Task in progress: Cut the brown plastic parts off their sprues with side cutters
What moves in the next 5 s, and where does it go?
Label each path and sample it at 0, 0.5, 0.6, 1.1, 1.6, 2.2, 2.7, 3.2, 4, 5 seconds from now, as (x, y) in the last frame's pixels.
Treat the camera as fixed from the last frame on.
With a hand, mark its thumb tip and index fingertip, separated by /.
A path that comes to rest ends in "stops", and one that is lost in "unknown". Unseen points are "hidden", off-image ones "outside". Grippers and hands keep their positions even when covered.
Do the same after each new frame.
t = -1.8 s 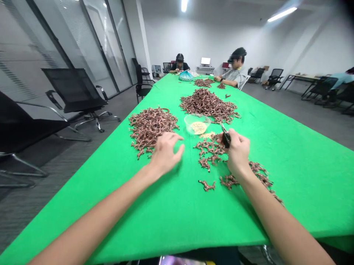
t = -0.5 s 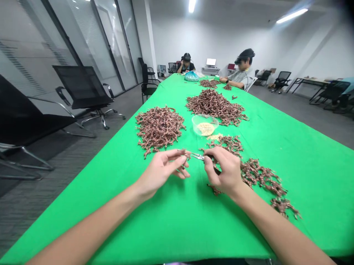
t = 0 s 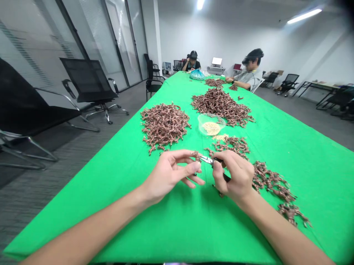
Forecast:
black-handled side cutters: (213, 163) (211, 164) (211, 165) (209, 163) (209, 164) (206, 167) (208, 165) (206, 167) (204, 167) (203, 169)
small brown plastic part: (197, 160) (196, 164) (196, 164) (195, 162) (194, 162) (193, 160) (194, 159) (192, 157) (189, 153) (192, 157)
left hand: (203, 167)/(203, 159) (205, 170)/(203, 162) (205, 171)/(200, 161) (205, 174)/(197, 162) (205, 173)/(197, 163) (195, 165)/(198, 151) (197, 164)/(196, 153) (192, 159)/(192, 150) (194, 162)/(188, 163) (192, 161)/(191, 163)
right hand: (214, 164)/(212, 161) (213, 165)/(210, 164) (213, 164)/(210, 165) (213, 162)/(207, 165) (212, 161)/(208, 169) (207, 158)/(208, 179) (211, 159)/(207, 174) (210, 159)/(207, 176) (207, 159)/(198, 172) (204, 162)/(199, 181)

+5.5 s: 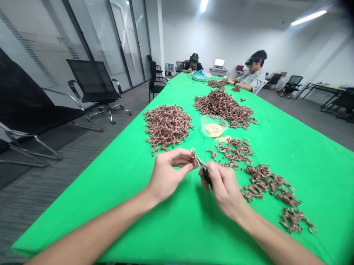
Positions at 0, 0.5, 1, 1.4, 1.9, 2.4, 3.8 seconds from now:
black-handled side cutters: (205, 170) (208, 167) (209, 168) (209, 166) (210, 166) (208, 165) (221, 154)
small brown plastic part: (194, 157) (193, 157) (193, 158) (194, 160) (196, 161) (194, 159) (170, 143)
left hand: (198, 166)/(196, 159) (198, 164)/(196, 157) (199, 166)/(197, 158) (202, 170)/(197, 158) (205, 172)/(197, 157) (203, 169)/(195, 156) (183, 144)/(181, 140)
right hand: (208, 165)/(203, 183) (212, 165)/(206, 177) (203, 169)/(209, 163) (203, 167)/(212, 164) (206, 167)/(211, 166) (204, 166)/(209, 160) (225, 152)/(220, 163)

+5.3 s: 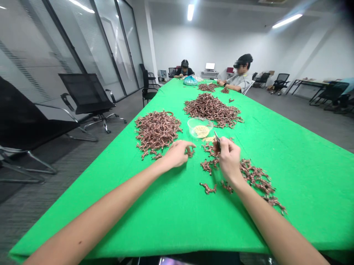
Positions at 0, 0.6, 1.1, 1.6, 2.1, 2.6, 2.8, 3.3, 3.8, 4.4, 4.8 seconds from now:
black-handled side cutters: (218, 144) (211, 146) (191, 160) (188, 162) (188, 164) (193, 160) (193, 160) (195, 162) (197, 166) (193, 164) (192, 161)
small brown plastic part: (190, 152) (187, 155) (180, 153) (179, 154) (180, 155) (177, 153) (178, 152) (181, 157) (183, 159) (184, 164) (183, 163)
left hand: (187, 156)/(195, 148) (187, 159)/(187, 158) (182, 158)/(184, 153) (182, 160)/(183, 154) (184, 164)/(185, 156) (183, 161)/(182, 156) (182, 159)/(183, 154) (184, 164)/(185, 157) (183, 165)/(185, 161) (184, 168)/(185, 159) (183, 165)/(184, 158)
right hand: (223, 137)/(215, 148) (214, 141)/(210, 153) (192, 159)/(190, 165) (190, 162)/(188, 168) (190, 161)/(190, 174) (195, 158)/(191, 166) (196, 160)/(191, 164) (193, 163)/(194, 158) (194, 166)/(195, 161) (194, 164)/(192, 163) (195, 161)/(191, 161)

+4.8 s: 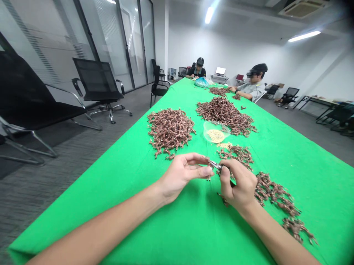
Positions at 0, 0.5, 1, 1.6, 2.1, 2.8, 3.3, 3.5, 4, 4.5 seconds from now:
black-handled side cutters: (220, 168) (221, 169) (220, 169) (224, 162) (238, 152) (255, 147) (251, 147) (249, 148) (241, 150) (216, 164)
small brown plastic part: (210, 169) (209, 169) (209, 169) (184, 152) (164, 124) hidden hidden hidden hidden hidden
small brown plastic part: hidden hidden hidden hidden (228, 174) (229, 172) (214, 169) (217, 171) (215, 161) (208, 161)
left hand: (214, 172)/(211, 163) (214, 171)/(210, 162) (214, 172)/(208, 162) (192, 149)/(190, 145) (170, 123)/(167, 121) (227, 170)/(221, 169) (210, 158)/(206, 159) (210, 174)/(218, 166) (211, 159)/(212, 159) (206, 161)/(207, 160)
right hand: (223, 169)/(218, 168) (224, 169)/(220, 168) (225, 169)/(219, 170) (226, 162)/(221, 170) (243, 151)/(236, 162) (262, 143)/(251, 156) (258, 145)/(246, 155) (256, 145)/(245, 156) (247, 149)/(237, 158) (220, 165)/(216, 168)

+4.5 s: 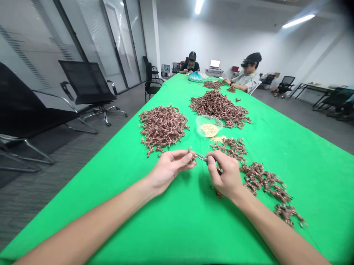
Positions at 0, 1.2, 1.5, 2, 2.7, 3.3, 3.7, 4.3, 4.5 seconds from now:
black-handled side cutters: (206, 159) (206, 163) (208, 163) (209, 167) (209, 168) (206, 164) (205, 164) (202, 171) (204, 169)
small brown plastic part: (192, 156) (186, 162) (188, 164) (185, 167) (187, 166) (185, 164) (185, 165) (184, 166) (184, 162)
left hand: (195, 156)/(196, 155) (197, 164)/(196, 163) (199, 167)/(198, 163) (193, 160)/(192, 173) (200, 169)/(197, 169) (200, 169)/(192, 160) (202, 171)/(192, 161) (197, 175)/(191, 166) (198, 170)/(192, 159)
right hand: (209, 160)/(205, 163) (209, 162)/(206, 164) (210, 164)/(207, 163) (211, 167)/(208, 164) (210, 168)/(208, 166) (210, 163)/(205, 164) (209, 163)/(205, 165) (203, 163)/(204, 184) (204, 161)/(203, 180)

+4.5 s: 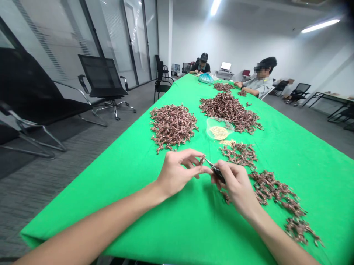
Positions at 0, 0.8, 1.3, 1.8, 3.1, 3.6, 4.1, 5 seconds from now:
left hand: (212, 171)/(205, 159) (205, 153)/(205, 168) (206, 156)/(206, 171) (207, 156)/(207, 169) (213, 165)/(210, 160) (213, 168)/(206, 158) stops
right hand: (218, 163)/(214, 181) (223, 165)/(218, 163) (223, 168)/(219, 166) (223, 165)/(218, 165) (223, 164)/(216, 168) stops

